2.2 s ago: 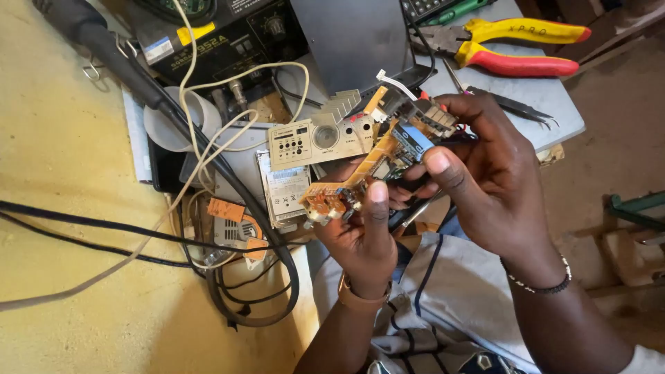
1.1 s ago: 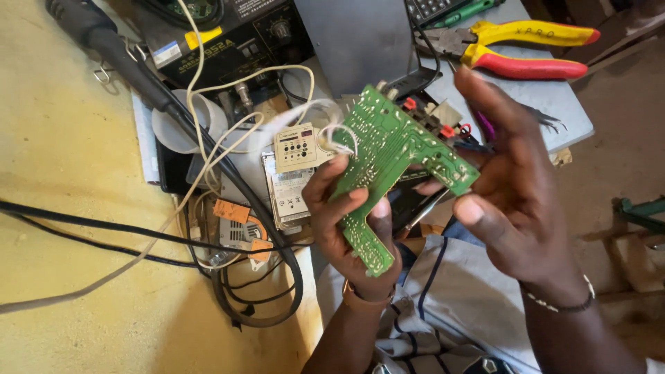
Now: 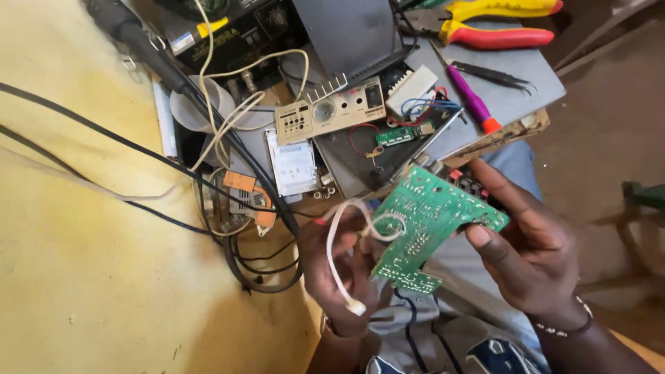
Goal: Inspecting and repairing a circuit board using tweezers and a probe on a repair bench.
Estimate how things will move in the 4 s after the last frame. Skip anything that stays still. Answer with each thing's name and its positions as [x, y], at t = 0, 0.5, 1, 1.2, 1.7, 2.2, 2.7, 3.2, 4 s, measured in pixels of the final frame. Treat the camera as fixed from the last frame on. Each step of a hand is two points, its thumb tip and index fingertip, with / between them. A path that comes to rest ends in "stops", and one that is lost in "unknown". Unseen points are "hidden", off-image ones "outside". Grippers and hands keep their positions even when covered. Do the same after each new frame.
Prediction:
green and tan circuit board: [431, 218] [410, 114] [361, 110] [365, 90] [354, 98] [359, 106] [367, 137] [388, 152] [392, 144]
black curved tweezers: [492, 76] [492, 76] [492, 76] [492, 76] [491, 69] [502, 121] [431, 150] [431, 155] [411, 136]
left hand: [359, 244]/[349, 232] [423, 163]/[397, 124] [357, 169]/[337, 157] [354, 108]/[374, 84] [331, 129]/[349, 148] [329, 158]/[361, 85] [304, 196]/[331, 138] [338, 219]/[348, 206] [343, 209]/[351, 201]
right hand: [473, 232]/[484, 167] [471, 109]/[485, 85] [423, 141]/[421, 127] [462, 126]/[463, 111] [497, 74]/[505, 72] [510, 124]/[503, 103] [432, 150]/[427, 133] [416, 162]/[432, 143] [404, 139]/[412, 123]

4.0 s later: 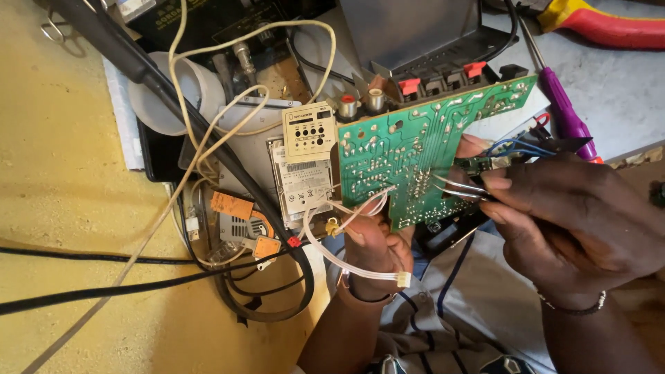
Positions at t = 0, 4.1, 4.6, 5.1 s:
green and tan circuit board: [424, 145] [416, 156] [423, 149] [428, 166]
left hand: [355, 219]/[366, 212] [364, 237]/[363, 107] [371, 230]/[366, 99] [357, 236]/[460, 160]

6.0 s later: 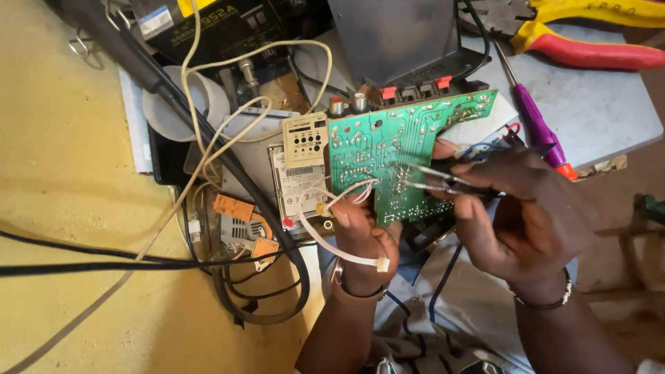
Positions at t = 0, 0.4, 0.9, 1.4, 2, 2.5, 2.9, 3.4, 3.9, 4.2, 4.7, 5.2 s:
black curved tweezers: [470, 186] [465, 194] [464, 187] [464, 189] [463, 188] [461, 186] [466, 188] [477, 192] [519, 157] [497, 166] [460, 161] [460, 161]
left hand: [348, 206]/[367, 191] [338, 226]/[357, 218] [334, 217]/[352, 205] [336, 215]/[352, 212] [340, 217]/[356, 201] [331, 215]/[360, 205] [336, 210]/[357, 200] [312, 206]/[409, 146] [314, 210]/[416, 144] [321, 213]/[356, 96] [337, 215]/[359, 100] [340, 221]/[375, 102]
right hand: [461, 191]/[466, 170] [464, 202]/[469, 178] [468, 193]/[473, 177] [465, 197]/[474, 181] [467, 191]/[470, 177] [465, 192]/[470, 176] [467, 195]/[473, 178] [480, 196]/[472, 180] [531, 180]/[544, 118] [501, 177]/[504, 148] [469, 172]/[461, 141] [463, 170]/[462, 140]

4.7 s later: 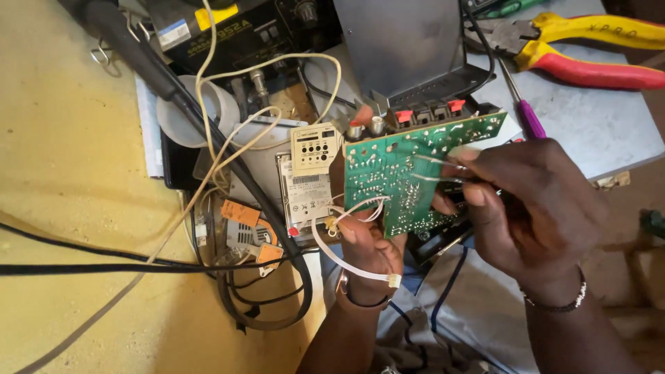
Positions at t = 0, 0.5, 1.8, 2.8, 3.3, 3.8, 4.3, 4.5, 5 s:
green and tan circuit board: [414, 166] [418, 171] [412, 170] [479, 158] [439, 171] [438, 172] [436, 171] [434, 175] [405, 168]
black curved tweezers: [468, 177] [468, 177] [473, 174] [640, 140] [571, 152] [566, 148] [554, 144] [537, 128] hidden
left hand: [349, 227]/[370, 115] [353, 233]/[385, 117] [367, 236]/[374, 132] [388, 238]/[324, 148] [393, 198]/[349, 132] [366, 204]/[352, 138] [405, 204]/[351, 148] [397, 228]/[335, 151] [411, 212]/[361, 131]
right hand: [477, 188]/[469, 158] [471, 186]/[470, 157] [477, 187]/[473, 156] [564, 154]/[561, 138] [511, 156]/[508, 143] [509, 159]/[502, 148] [506, 155]/[498, 143] [494, 148]/[482, 128] [473, 177]/[480, 204]

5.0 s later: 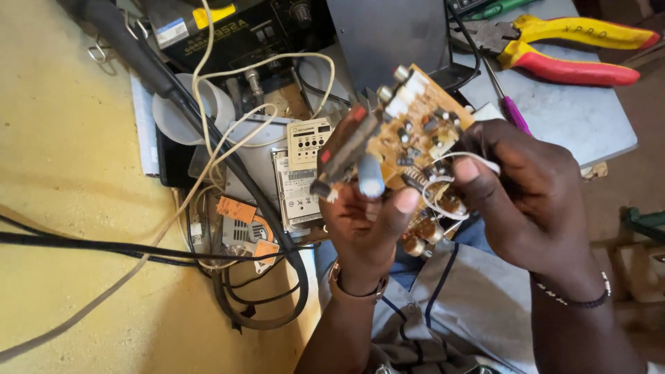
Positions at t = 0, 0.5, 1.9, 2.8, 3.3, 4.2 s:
green and tan circuit board: [400, 156] [406, 174] [395, 169] [406, 174] [416, 191] [392, 166]
black curved tweezers: hidden hidden [527, 125] [506, 139] [507, 144] hidden
left hand: [407, 196]/[357, 122] [408, 219]/[385, 209] [373, 199]/[375, 199] [400, 204]/[383, 177] [406, 219]/[396, 206] [396, 211]/[351, 180]
right hand: [464, 161]/[471, 189] [463, 188]/[456, 172] [510, 141]/[501, 111] [490, 152]/[498, 137] [491, 163]/[507, 145] [554, 160]/[531, 131]

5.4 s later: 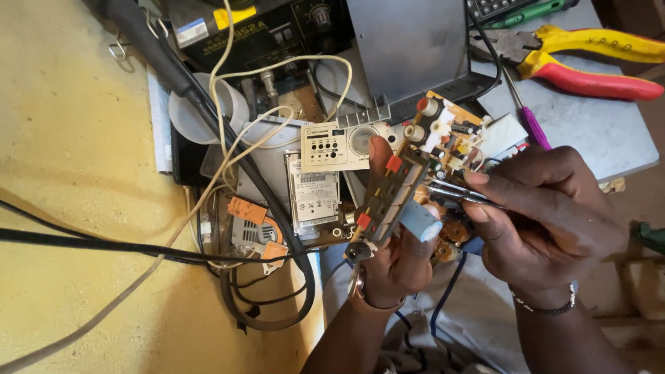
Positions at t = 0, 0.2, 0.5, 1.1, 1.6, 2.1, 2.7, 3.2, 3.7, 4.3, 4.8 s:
green and tan circuit board: [421, 177] [422, 178] [422, 177] [423, 176] [423, 178] [424, 178] [424, 176] [423, 177] [419, 165] [409, 164] [380, 155]
black curved tweezers: [486, 199] [487, 200] [484, 198] [484, 199] [489, 204] [485, 200] [484, 198] [483, 199] [499, 189] [489, 192] [540, 186]
left hand: [427, 218]/[375, 158] [428, 219]/[377, 159] [428, 217]/[379, 158] [427, 220]/[380, 159] [427, 221]/[384, 163] [429, 220]/[386, 163] [428, 222]/[381, 158] [426, 223]/[384, 158] [418, 207]/[371, 148] [416, 208]/[380, 202] [421, 223]/[359, 186]
right hand: [468, 203]/[482, 171] [469, 202]/[481, 172] [468, 200]/[480, 172] [471, 199]/[479, 174] [469, 203]/[477, 178] [471, 203]/[479, 178] [476, 197]/[478, 176] [477, 199]/[478, 178] [489, 195]/[499, 167] [472, 199]/[486, 169] [523, 191]/[555, 169]

